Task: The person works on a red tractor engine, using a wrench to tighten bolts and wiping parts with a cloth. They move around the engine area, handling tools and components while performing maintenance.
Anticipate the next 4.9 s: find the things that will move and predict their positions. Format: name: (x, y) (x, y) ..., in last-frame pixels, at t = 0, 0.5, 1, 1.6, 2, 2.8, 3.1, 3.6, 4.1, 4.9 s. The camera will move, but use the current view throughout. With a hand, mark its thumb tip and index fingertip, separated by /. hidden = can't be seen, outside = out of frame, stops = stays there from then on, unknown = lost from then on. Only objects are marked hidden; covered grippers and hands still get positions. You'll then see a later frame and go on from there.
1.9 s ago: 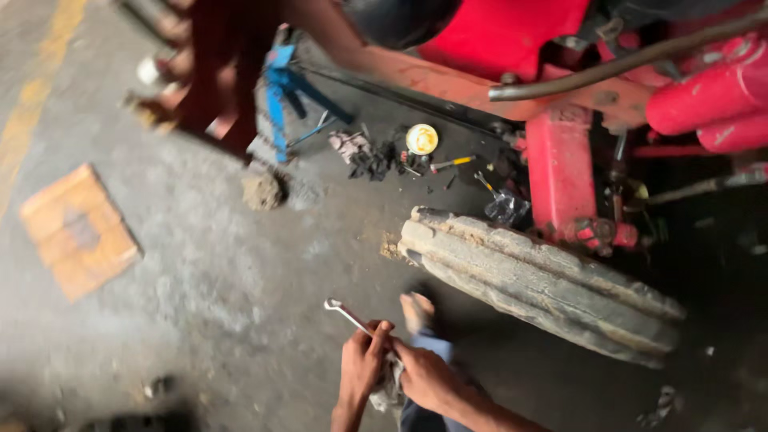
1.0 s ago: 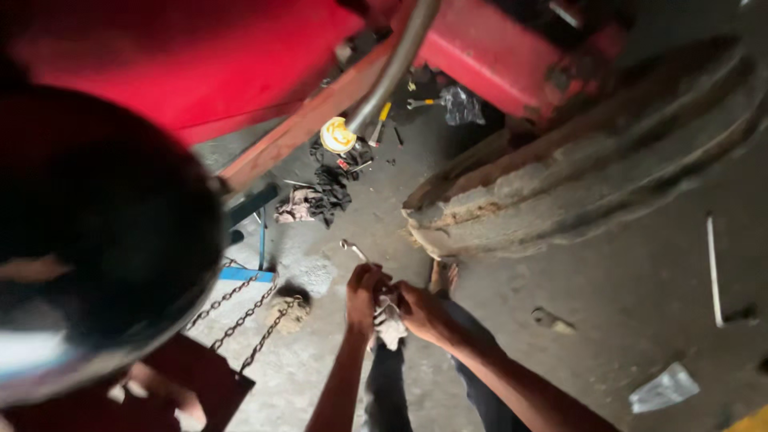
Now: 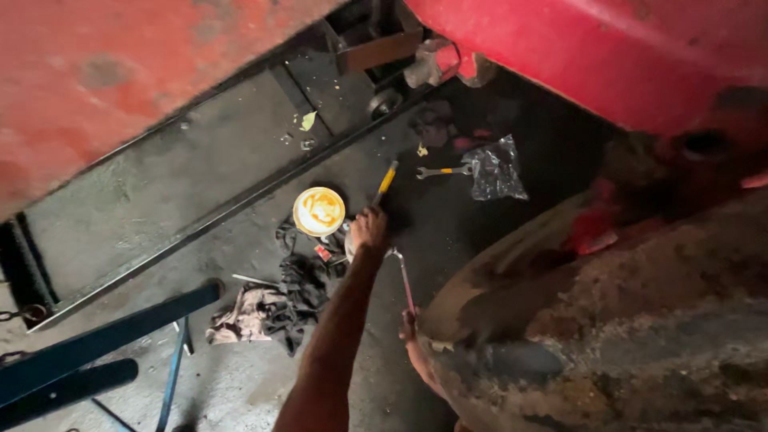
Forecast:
silver ring wrench: (407, 290) (406, 299) (587, 355) hidden hidden hidden hidden hidden hidden hidden
dirty whitish cloth: (353, 246) (411, 246) (410, 256) outside hidden hidden hidden hidden hidden hidden
left hand: (380, 225)/(371, 206) (415, 210)/(405, 207) (428, 220)/(423, 211) outside unknown
right hand: (407, 357)/(409, 350) (405, 354)/(406, 343) (514, 423)/(513, 399) unknown

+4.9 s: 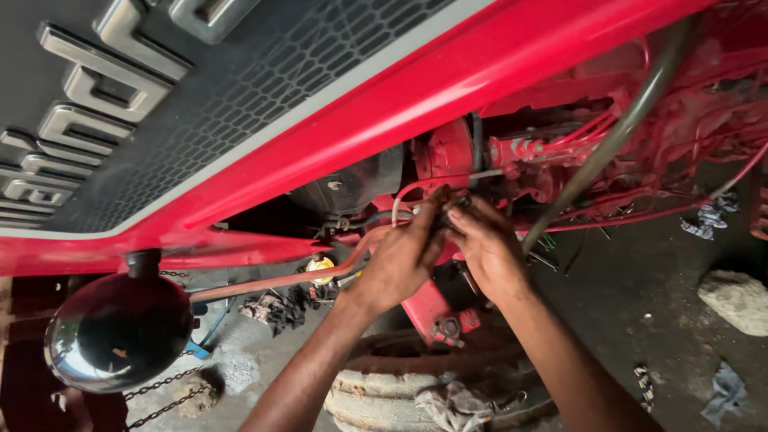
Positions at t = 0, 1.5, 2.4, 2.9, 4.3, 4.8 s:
small dark bolt: (454, 204) (449, 169) (440, 173) (448, 171) (460, 168) (460, 169)
left hand: (445, 236)/(440, 182) (425, 198)/(418, 171) (428, 177)/(425, 165) (425, 173)/(421, 162) stops
right hand: (462, 214)/(460, 201) (445, 173)/(442, 156) (436, 177)/(435, 160) (443, 177)/(442, 160) (453, 173)/(459, 155) (453, 175)/(457, 157)

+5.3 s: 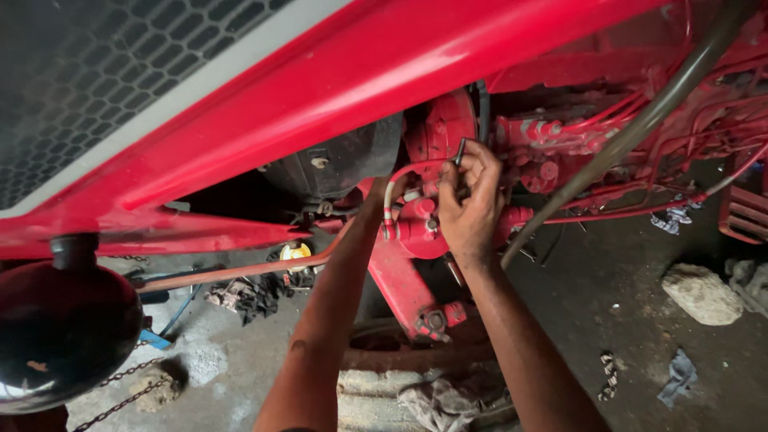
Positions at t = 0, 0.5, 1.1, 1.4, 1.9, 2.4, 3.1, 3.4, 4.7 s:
left hand: (411, 148)/(413, 137) (415, 143)/(417, 133) (412, 145)/(416, 135) (414, 144)/(420, 134) (377, 188)/(385, 177) (467, 212)/(442, 193) (414, 88)/(397, 66) (411, 93)/(393, 75) (416, 83)/(396, 67)
right hand: (449, 167)/(468, 142) (444, 164)/(452, 147) (445, 166)/(452, 158) (448, 170)/(451, 152) (461, 157)/(463, 154) (449, 215)/(451, 169) (463, 208)/(457, 194) (467, 213)/(462, 198) (463, 214)/(452, 193)

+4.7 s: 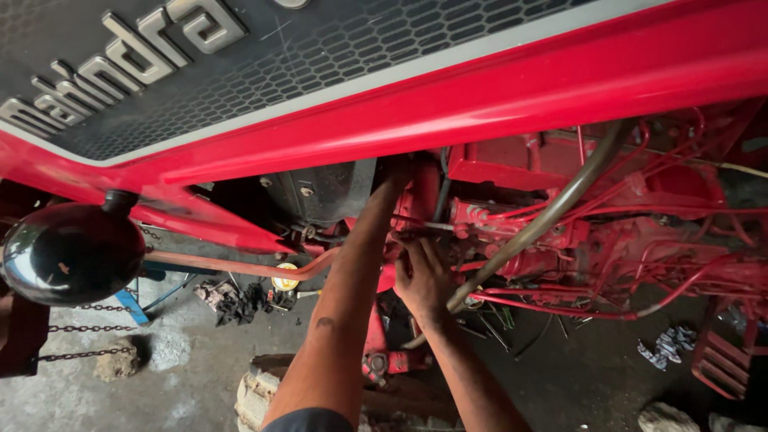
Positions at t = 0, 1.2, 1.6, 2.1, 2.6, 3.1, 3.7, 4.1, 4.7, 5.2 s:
left hand: (420, 150)/(409, 134) (416, 148)/(408, 135) (416, 146)/(409, 134) (414, 142)/(407, 131) (413, 140)/(406, 131) (414, 134)/(409, 124) (418, 138)/(414, 129) (418, 142)/(414, 132) (418, 144)/(413, 133) (420, 134)/(414, 122)

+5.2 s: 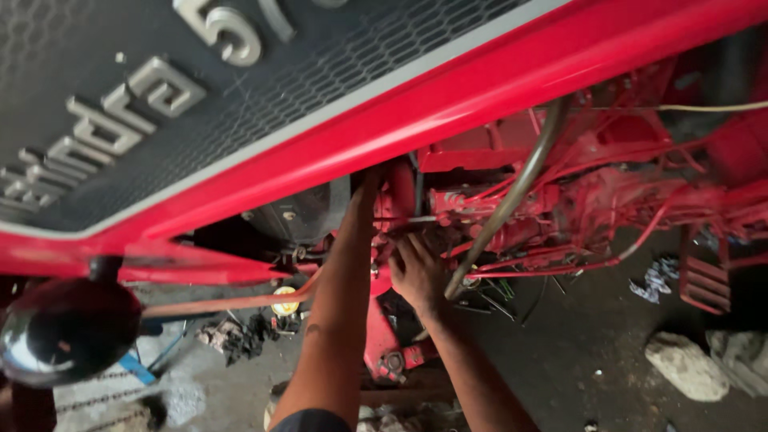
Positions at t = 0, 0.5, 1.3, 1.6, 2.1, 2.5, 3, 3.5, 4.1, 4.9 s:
left hand: (382, 144)/(373, 133) (382, 143)/(375, 130) (379, 148)/(372, 133) (388, 152)/(380, 137) (389, 156)/(381, 140) stops
right hand: (396, 252)/(392, 236) (401, 253)/(400, 238) (398, 257)/(397, 241) (398, 263)/(393, 244) (405, 265)/(398, 246) stops

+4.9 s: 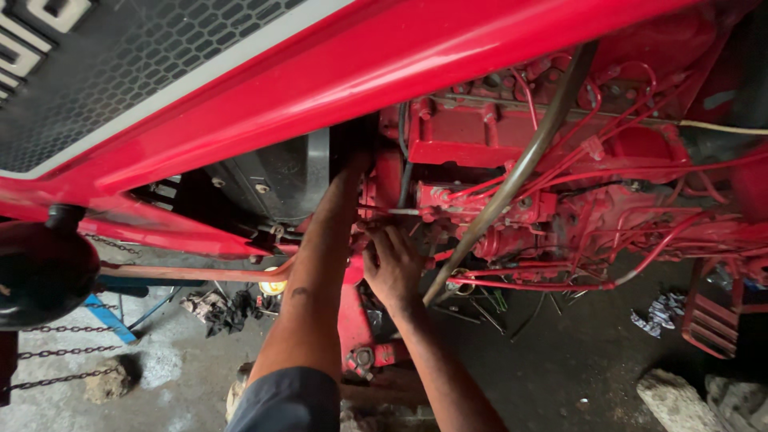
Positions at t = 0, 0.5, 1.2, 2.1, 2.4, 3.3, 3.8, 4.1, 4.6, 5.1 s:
silver ring wrench: hidden hidden hidden outside outside outside outside (471, 416) (407, 394) (335, 195)
dirty whitish cloth: (344, 424) (344, 424) (344, 424) (344, 424) (344, 424) (366, 427) (355, 408) (348, 406) stops
left hand: (384, 136)/(379, 117) (384, 137)/(380, 118) (385, 137)/(380, 117) (388, 138)/(384, 117) (388, 136)/(385, 115) outside/(384, 424) (367, 399)/(368, 392) (371, 388)/(378, 370) (353, 340)/(363, 341) (280, 250)/(294, 233)
right hand: (373, 244)/(363, 223) (373, 243)/(365, 221) (371, 243)/(371, 228) (370, 238)/(369, 223) (371, 239)/(373, 226) outside/(410, 429) outside outside (444, 406)/(436, 389) (376, 194)/(375, 192)

